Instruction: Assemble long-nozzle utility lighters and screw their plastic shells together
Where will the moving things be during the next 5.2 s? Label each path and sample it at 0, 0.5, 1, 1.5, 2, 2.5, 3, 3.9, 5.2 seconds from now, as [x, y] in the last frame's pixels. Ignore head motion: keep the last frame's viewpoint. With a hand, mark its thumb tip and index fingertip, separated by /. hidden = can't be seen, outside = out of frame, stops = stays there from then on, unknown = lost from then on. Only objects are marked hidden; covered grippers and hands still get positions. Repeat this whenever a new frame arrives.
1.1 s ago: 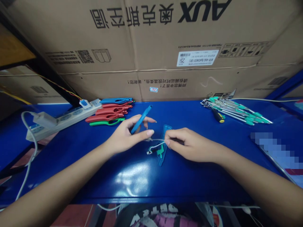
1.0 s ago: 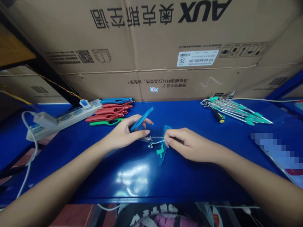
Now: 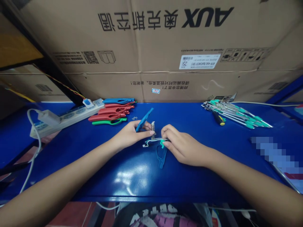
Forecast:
blue lighter shell half: [144, 119] [148, 122] [160, 158] [158, 155] [157, 144] [159, 144] [157, 141] [111, 106] [113, 106]
blue lighter shell half: [163, 152] [163, 152] [163, 142] [159, 152] [161, 145] [159, 146] [157, 144] [111, 108] [113, 107]
metal lighter nozzle with wires: [160, 139] [165, 129] [225, 100] [223, 102] hidden hidden hidden hidden hidden
green plastic trigger: [163, 143] [172, 132] hidden hidden hidden hidden hidden hidden hidden
left hand: [157, 133]/[154, 130] [162, 132]/[163, 128] [153, 155]/[170, 152] [146, 157]/[167, 147] [157, 150]/[162, 140] [155, 149]/[160, 141] [150, 147]/[154, 138] [112, 109]/[108, 104] [114, 117]/[109, 118]
right hand: [163, 145]/[162, 144] [175, 125]/[172, 135] [223, 99]/[223, 100] [222, 103]/[219, 95] [158, 153]/[161, 140] [164, 146]/[167, 141] [165, 151]/[167, 139] [167, 139]/[164, 128] [167, 138]/[164, 127]

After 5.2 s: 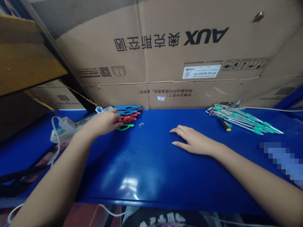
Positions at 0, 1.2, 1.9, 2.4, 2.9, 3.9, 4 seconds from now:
red lighter shell half: [122, 119] [164, 139] [167, 137] stops
red lighter shell half: [122, 120] [167, 144] [170, 158] [169, 150] stops
left hand: [123, 123]/[119, 124] [160, 146]/[163, 135] [162, 145]/[166, 135] [159, 148]/[168, 143] [161, 147]/[164, 141] [161, 148]/[166, 142] [162, 148]/[167, 141]
right hand: [173, 143]/[169, 133] [181, 141]/[183, 140] [180, 146]/[183, 146] [183, 147]/[177, 141] [183, 145]/[178, 143] stops

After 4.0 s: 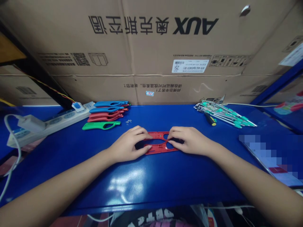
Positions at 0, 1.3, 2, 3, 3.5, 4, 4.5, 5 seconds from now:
red lighter shell half: [158, 148] [151, 143] [154, 143] [155, 144] [154, 144] [154, 145] stops
metal lighter nozzle with wires: hidden [188, 113] [171, 134] [172, 141] [171, 142] [171, 142] [171, 144] [172, 148]
left hand: [150, 146]/[155, 139] [141, 148]/[145, 143] [147, 141]/[148, 137] [148, 142]/[153, 140] [147, 142]/[153, 141] [146, 143]/[153, 141] [146, 144]/[150, 144] [146, 144]/[149, 144]
right hand: [170, 141]/[167, 141] [189, 117]/[190, 116] [173, 137]/[170, 136] [174, 142]/[171, 143] [173, 144]/[169, 143] [173, 143]/[169, 145] [174, 145]/[170, 146] [173, 148]/[172, 151]

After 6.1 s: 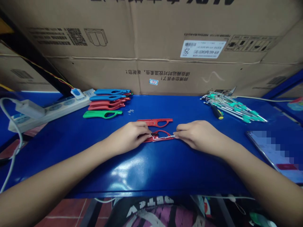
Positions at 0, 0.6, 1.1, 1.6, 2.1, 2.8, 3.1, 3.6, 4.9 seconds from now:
red lighter shell half: [155, 138] [155, 138] [156, 139] [157, 143] [160, 145] [162, 144] stops
metal lighter nozzle with wires: [174, 136] [173, 137] [174, 138] [171, 143] [172, 145] [173, 145] stops
left hand: [151, 136]/[153, 137] [150, 136]/[153, 138] [152, 138]/[154, 139] [154, 140]/[159, 142] [157, 144]/[163, 144] [157, 148]/[164, 141] [158, 147]/[164, 139] [157, 148]/[164, 139] [158, 148]/[166, 144]
right hand: [177, 136]/[176, 137] [176, 144]/[179, 148] [172, 136]/[173, 136] [168, 140]/[165, 139] [166, 141]/[167, 143] [170, 140]/[172, 142] [171, 139]/[172, 142] [172, 139]/[173, 142] [168, 139]/[171, 141]

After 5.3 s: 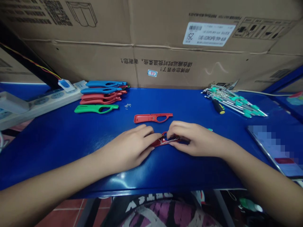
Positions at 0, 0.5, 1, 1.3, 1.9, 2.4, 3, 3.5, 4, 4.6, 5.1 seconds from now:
right hand: [172, 143]/[168, 141] [167, 143]/[165, 142] [170, 130]/[171, 131] [169, 138]/[167, 133] [169, 135]/[172, 137] [167, 139]/[167, 141] [168, 141]/[166, 143] [172, 138]/[163, 124] [172, 135]/[171, 137] [171, 137]/[172, 138] [174, 138]/[172, 142]

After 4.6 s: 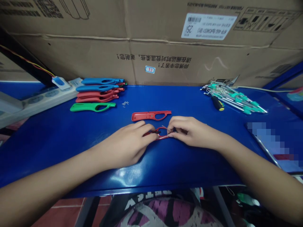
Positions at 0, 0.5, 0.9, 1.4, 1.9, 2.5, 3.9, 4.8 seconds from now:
left hand: [150, 144]/[159, 141] [150, 145]/[160, 142] [149, 145]/[162, 141] [149, 145]/[162, 141] [151, 144]/[160, 142] [150, 144]/[159, 141] [147, 145]/[165, 138] [150, 143]/[164, 138]

